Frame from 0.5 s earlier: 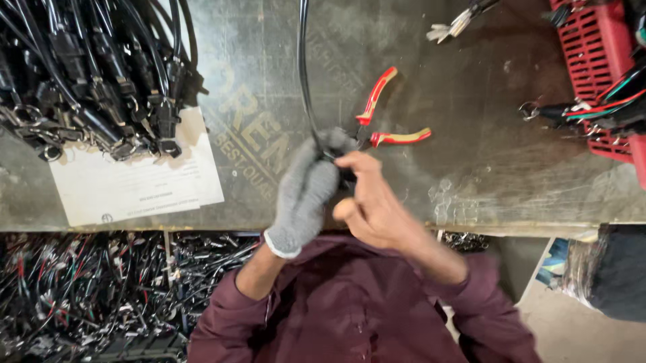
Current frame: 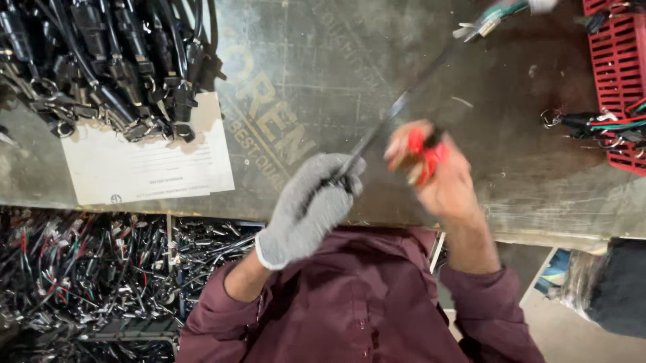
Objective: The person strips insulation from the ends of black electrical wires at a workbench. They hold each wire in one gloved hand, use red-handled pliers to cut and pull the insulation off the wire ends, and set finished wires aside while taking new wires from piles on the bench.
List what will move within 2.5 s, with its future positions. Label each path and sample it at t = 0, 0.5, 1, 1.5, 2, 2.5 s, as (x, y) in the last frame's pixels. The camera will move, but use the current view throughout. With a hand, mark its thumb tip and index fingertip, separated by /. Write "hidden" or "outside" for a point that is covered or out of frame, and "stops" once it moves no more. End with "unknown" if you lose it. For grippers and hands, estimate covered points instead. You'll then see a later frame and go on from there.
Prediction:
black cable with switch end and red-green leads: (399, 106) (437, 164) (434, 117) (443, 132) (438, 136) (445, 142)
red-and-yellow-handled pliers: (426, 153) (377, 188) (379, 194) (381, 202) (385, 207) (382, 195)
left hand: (344, 196)/(352, 166) (352, 225)/(345, 161) (361, 215)/(341, 161) (361, 217)/(348, 166) (342, 218)/(348, 177) (364, 225)/(366, 168)
right hand: (397, 164)/(394, 151) (348, 181)/(380, 175) (363, 193)/(375, 175) (373, 210)/(378, 189) (377, 208)/(389, 192) (356, 198)/(376, 184)

